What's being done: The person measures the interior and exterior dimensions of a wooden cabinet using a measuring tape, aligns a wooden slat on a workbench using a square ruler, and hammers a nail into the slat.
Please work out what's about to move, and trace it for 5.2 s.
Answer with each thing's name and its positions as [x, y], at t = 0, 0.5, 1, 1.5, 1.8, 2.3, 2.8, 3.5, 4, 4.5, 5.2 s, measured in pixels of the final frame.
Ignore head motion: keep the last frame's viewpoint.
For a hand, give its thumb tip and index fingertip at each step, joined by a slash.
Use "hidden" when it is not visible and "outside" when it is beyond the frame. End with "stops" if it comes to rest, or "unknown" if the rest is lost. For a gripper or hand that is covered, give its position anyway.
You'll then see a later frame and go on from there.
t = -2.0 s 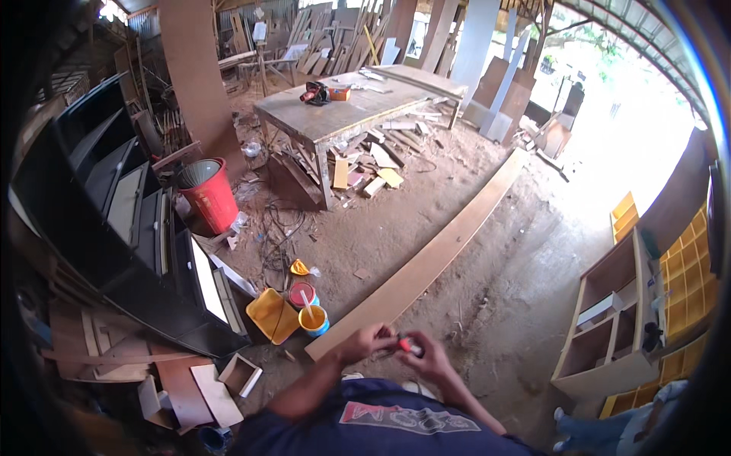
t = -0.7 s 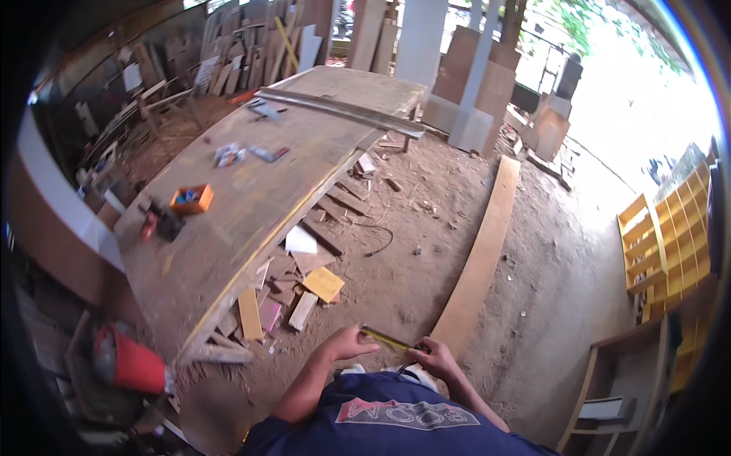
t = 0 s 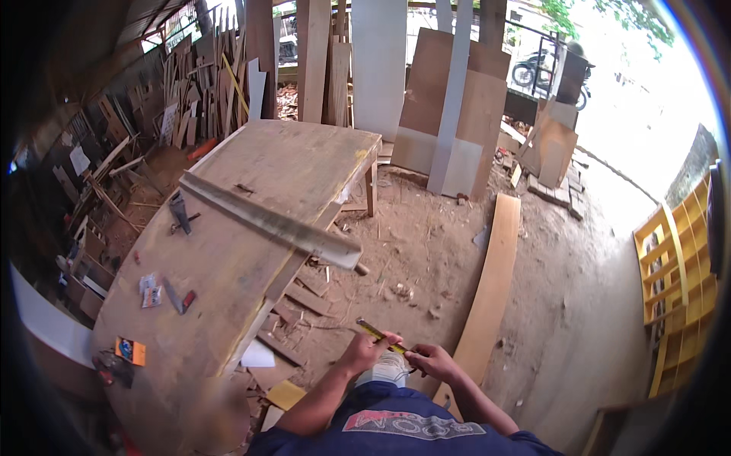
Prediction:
red and black tape measure with yellow blade: [411, 356] [473, 209] [458, 137] [414, 108] [375, 84] [315, 82] [268, 84] [215, 104] [174, 136] [143, 160] [104, 220]
left hand: [394, 338]/[399, 339] [437, 176]/[441, 185] [407, 123]/[413, 124] [368, 117]/[375, 116] [340, 97]/[343, 97] [288, 91]/[289, 91] [249, 98]/[250, 99] [204, 116]/[204, 120] [178, 145]/[179, 147] [141, 172]/[140, 175] [110, 229]/[111, 232]
right hand: [407, 353]/[410, 360] [468, 219]/[470, 227] [456, 150]/[459, 154] [414, 117]/[417, 120] [377, 93]/[380, 95] [317, 91]/[318, 93] [270, 91]/[271, 91] [217, 110]/[219, 110] [177, 139]/[178, 140] [146, 165]/[149, 166] [104, 220]/[105, 222]

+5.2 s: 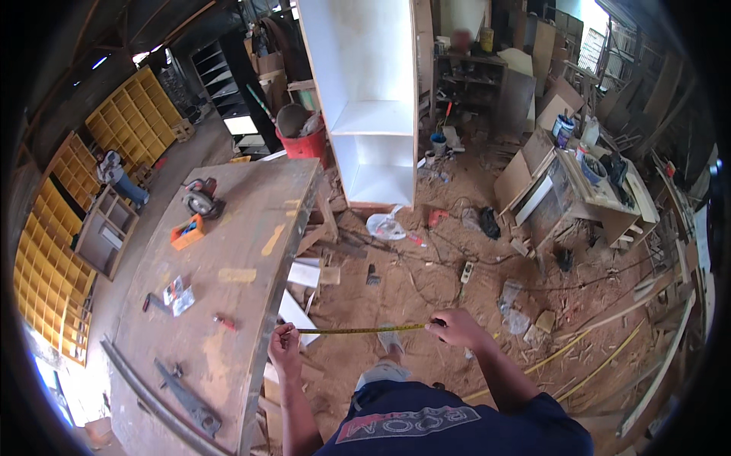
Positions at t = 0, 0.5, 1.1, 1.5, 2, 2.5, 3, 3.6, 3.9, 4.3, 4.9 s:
red and black tape measure with yellow blade: [437, 325] [449, 196] [445, 74] [423, 53] [424, 37] [435, 40] [436, 45] [437, 45] [436, 44] [437, 45] [425, 125]
left hand: [295, 328]/[292, 325] [324, 178]/[322, 177] [294, 85]/[294, 85] [293, 62]/[294, 62] [300, 56]/[299, 57] [296, 54]/[295, 55] [296, 56]/[292, 55] [298, 56]/[292, 56] [299, 55]/[293, 54] [294, 56]/[292, 57] [311, 135]/[310, 136]
right hand: [428, 326]/[435, 325] [445, 207]/[448, 209] [444, 82]/[449, 85] [421, 55]/[427, 57] [428, 43]/[432, 42] [427, 40]/[432, 38] [426, 40]/[430, 38] [425, 39]/[431, 37] [425, 39]/[430, 37] [426, 41]/[430, 39] [422, 126]/[426, 127]

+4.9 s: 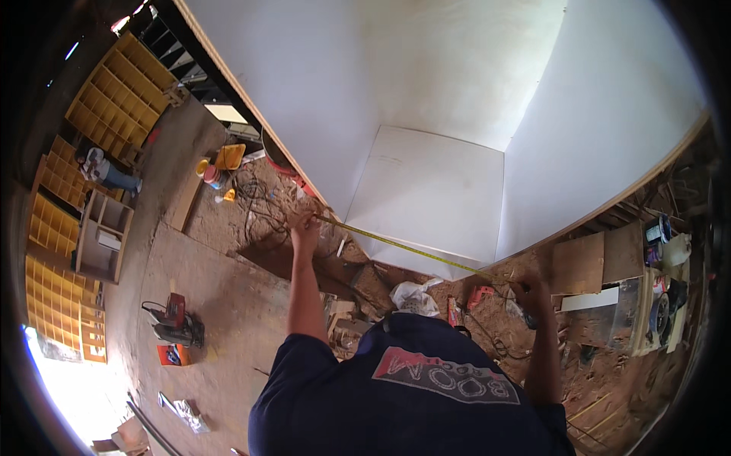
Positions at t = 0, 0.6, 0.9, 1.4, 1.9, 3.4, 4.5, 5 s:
red and black tape measure with yellow blade: [520, 287] [507, 286] [500, 278] [494, 259] [491, 254] [486, 275] hidden hidden
left hand: [313, 218]/[313, 214] [340, 234]/[338, 226] [328, 229]/[326, 218] [325, 227]/[319, 208] [321, 218]/[319, 205] [333, 222]/[331, 212] [146, 115]/[137, 109] unknown
right hand: [514, 286]/[519, 286] [500, 285]/[506, 285] [502, 275]/[506, 276] [501, 263]/[505, 266] [501, 262]/[501, 264] [496, 266]/[495, 269] [681, 203]/[675, 198] unknown

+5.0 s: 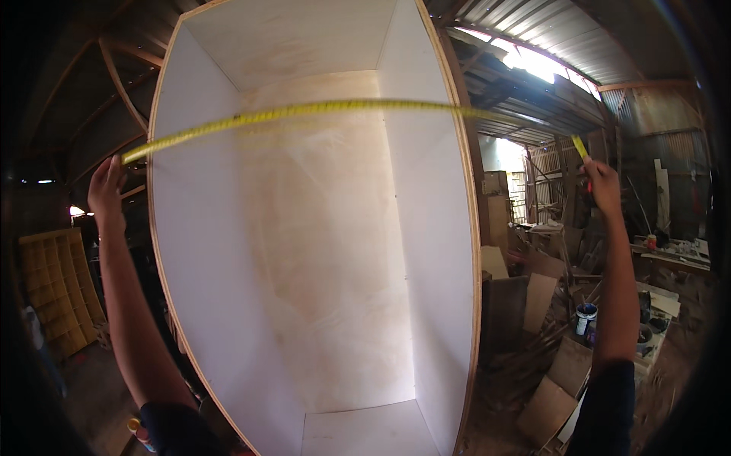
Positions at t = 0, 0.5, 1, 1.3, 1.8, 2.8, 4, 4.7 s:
red and black tape measure with yellow blade: [593, 180] [560, 238] [571, 270] [569, 268] [571, 274] [549, 378] hidden hidden
left hand: [117, 162]/[116, 160] [149, 116]/[141, 117] [145, 128]/[139, 111] [145, 131]/[139, 110] [145, 132]/[140, 107] [135, 149]/[154, 134] [433, 96]/[413, 110] outside
right hand: [585, 163]/[583, 176] [559, 200]/[558, 221] [573, 238]/[568, 257] [570, 235]/[568, 253] [572, 239]/[569, 255] [534, 378]/[530, 372] [571, 452]/outside outside

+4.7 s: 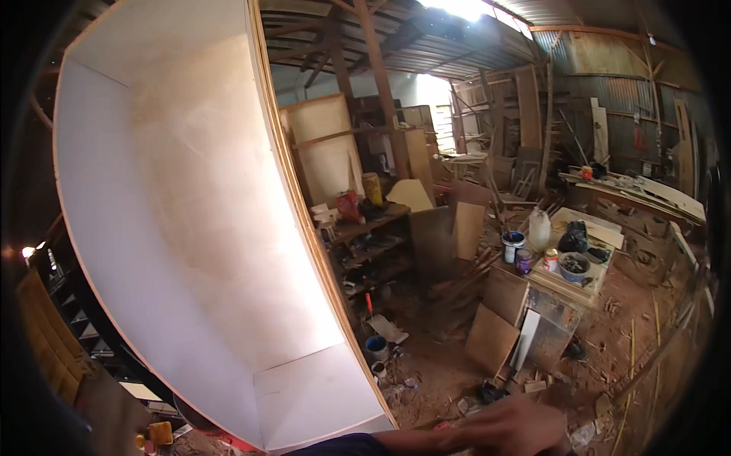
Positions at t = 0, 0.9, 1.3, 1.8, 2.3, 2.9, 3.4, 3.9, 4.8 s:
right hand: [481, 452]/[485, 437] outside unknown

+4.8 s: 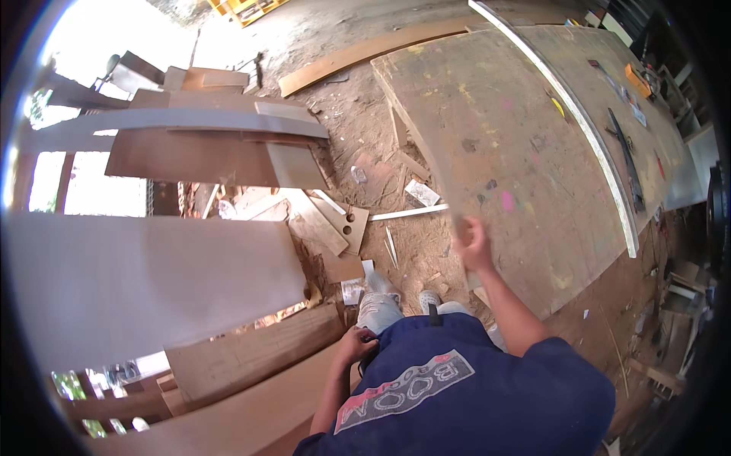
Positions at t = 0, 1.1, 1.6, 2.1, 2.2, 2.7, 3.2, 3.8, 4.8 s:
red and black tape measure with yellow blade: [365, 353] [293, 81] [342, 15] outside outside [466, 6] [479, 25] [484, 23] [481, 15]
long grey-white straightedge slat with crosspiece: [580, 114] [580, 114] [580, 114] [580, 114] [580, 114] [546, 94] [545, 92] [545, 90] [548, 96]
left hand: [377, 343]/[376, 337] [291, 79]/[299, 82] [347, 9]/[354, 15] outside outside [473, 6]/[470, 10] [484, 27]/[483, 34] [485, 25]/[482, 28] [479, 17]/[476, 20]
right hand: [456, 241]/[468, 219] [295, 81]/[299, 70] [337, 11]/[347, 12] outside [432, 2]/[439, 9] [489, 30]/[484, 41] [482, 33]/[485, 37] [487, 30]/[485, 36] [518, 42]/[518, 60]

